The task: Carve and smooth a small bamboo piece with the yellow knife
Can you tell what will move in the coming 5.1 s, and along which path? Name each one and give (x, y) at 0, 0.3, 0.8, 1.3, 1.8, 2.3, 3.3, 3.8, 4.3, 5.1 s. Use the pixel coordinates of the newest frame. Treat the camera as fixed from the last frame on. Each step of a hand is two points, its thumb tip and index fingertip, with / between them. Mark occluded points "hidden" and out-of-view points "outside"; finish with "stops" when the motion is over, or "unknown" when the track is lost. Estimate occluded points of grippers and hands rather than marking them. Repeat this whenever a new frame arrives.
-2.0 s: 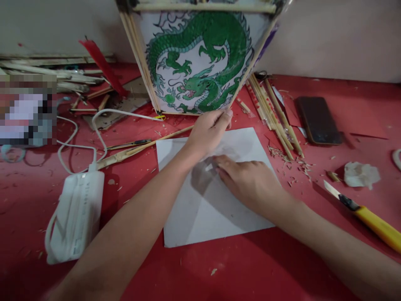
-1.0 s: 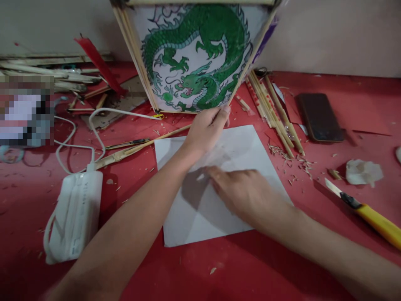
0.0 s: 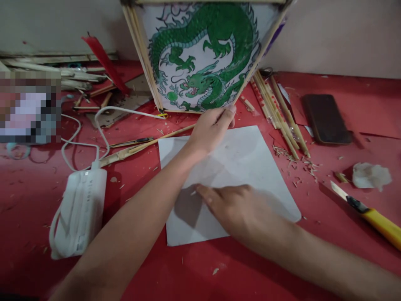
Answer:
small bamboo piece: (202, 194) (205, 191) (209, 181) (221, 168) (223, 168) (225, 160) (241, 148) (242, 148) (242, 148) (244, 150)
right hand: (220, 200)/(200, 186) (216, 197)/(203, 185) (214, 187)/(205, 180) (223, 169)/(214, 164) (227, 171)/(216, 166) (235, 159)/(221, 157) (245, 148)/(234, 147) (245, 149)/(235, 148) (245, 150)/(235, 149) (242, 153)/(233, 152)

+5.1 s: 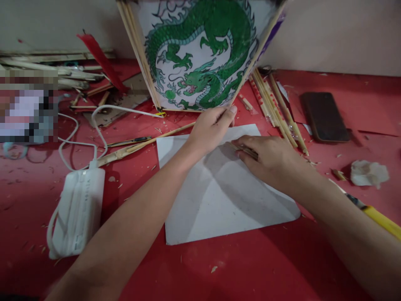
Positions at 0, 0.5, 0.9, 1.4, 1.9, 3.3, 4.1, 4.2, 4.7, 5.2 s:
small bamboo piece: (242, 149) (231, 162) (223, 172) (211, 186) (242, 145) (223, 166) (241, 144) (239, 150) (204, 196) (231, 158)

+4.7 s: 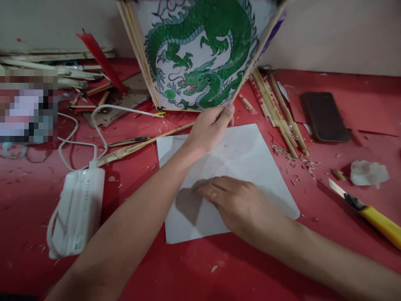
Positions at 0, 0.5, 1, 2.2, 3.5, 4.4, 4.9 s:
small bamboo piece: (204, 196) (231, 158) (202, 196) (245, 148) (257, 130) (261, 128) (266, 121)
left hand: (239, 100)/(230, 127) (237, 101)/(230, 126) (238, 100)/(229, 127) (233, 105)/(229, 128) (251, 121)/(244, 126) (249, 125)/(244, 133) (244, 126)/(243, 131)
right hand: (220, 195)/(197, 188) (234, 159)/(223, 154) (216, 199)/(196, 191) (247, 153)/(236, 148) (257, 123)/(251, 121) (269, 126)/(257, 128) (266, 125)/(268, 104)

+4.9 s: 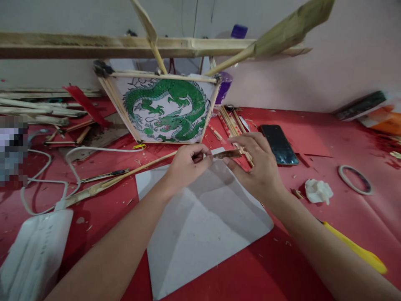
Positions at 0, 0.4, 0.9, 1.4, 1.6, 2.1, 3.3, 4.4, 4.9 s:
small bamboo piece: (227, 154) (226, 154) (226, 155) (226, 155) (226, 155) (226, 158) (223, 172) (210, 184) (195, 212)
left hand: (211, 158)/(211, 161) (213, 156)/(213, 159) (211, 154)/(213, 159) (213, 152)/(211, 162) (212, 153)/(209, 161) (212, 156)/(210, 164) (205, 142)/(207, 154) (203, 139)/(204, 156) (205, 139)/(205, 157)
right hand: (228, 157)/(226, 141) (229, 155)/(223, 151) (230, 155)/(223, 150) (230, 155)/(225, 148) (227, 158)/(222, 149) (222, 162)/(217, 155) (221, 174)/(210, 172) (215, 185)/(201, 184) (206, 214)/(189, 214)

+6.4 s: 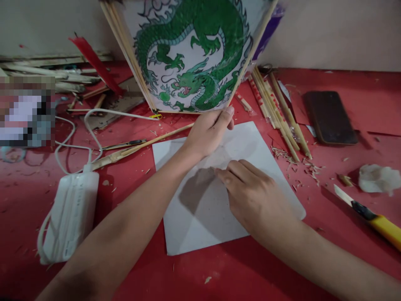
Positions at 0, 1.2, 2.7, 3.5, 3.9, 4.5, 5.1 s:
small bamboo piece: (221, 176) (232, 170) (244, 157) (242, 156) (199, 210) (208, 192) (258, 139)
right hand: (235, 181)/(217, 180) (236, 166)/(219, 164) (241, 157)/(228, 155) (243, 154)/(229, 152) (212, 216)/(193, 213) (221, 194)/(201, 195) (255, 138)/(249, 134)

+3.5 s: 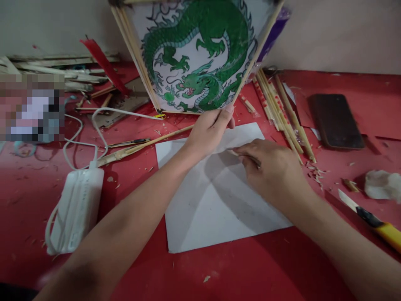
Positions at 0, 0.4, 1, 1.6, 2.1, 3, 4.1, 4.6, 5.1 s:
small bamboo piece: (244, 157) (200, 209) (209, 192) (261, 140) (267, 136) (257, 133) (260, 134) (260, 132) (259, 130)
left hand: (236, 100)/(232, 129) (235, 101)/(232, 128) (233, 100)/(232, 128) (236, 104)/(231, 128) (257, 128)/(245, 131) (244, 123)/(240, 131) (253, 125)/(247, 126) (250, 125)/(246, 125) (236, 123)/(250, 121)
right hand: (246, 156)/(232, 153) (213, 216)/(193, 212) (222, 194)/(202, 195) (258, 139)/(252, 136) (264, 131)/(261, 124) (256, 130)/(248, 136) (255, 131)/(254, 142) (255, 130)/(256, 143) (257, 129)/(253, 138)

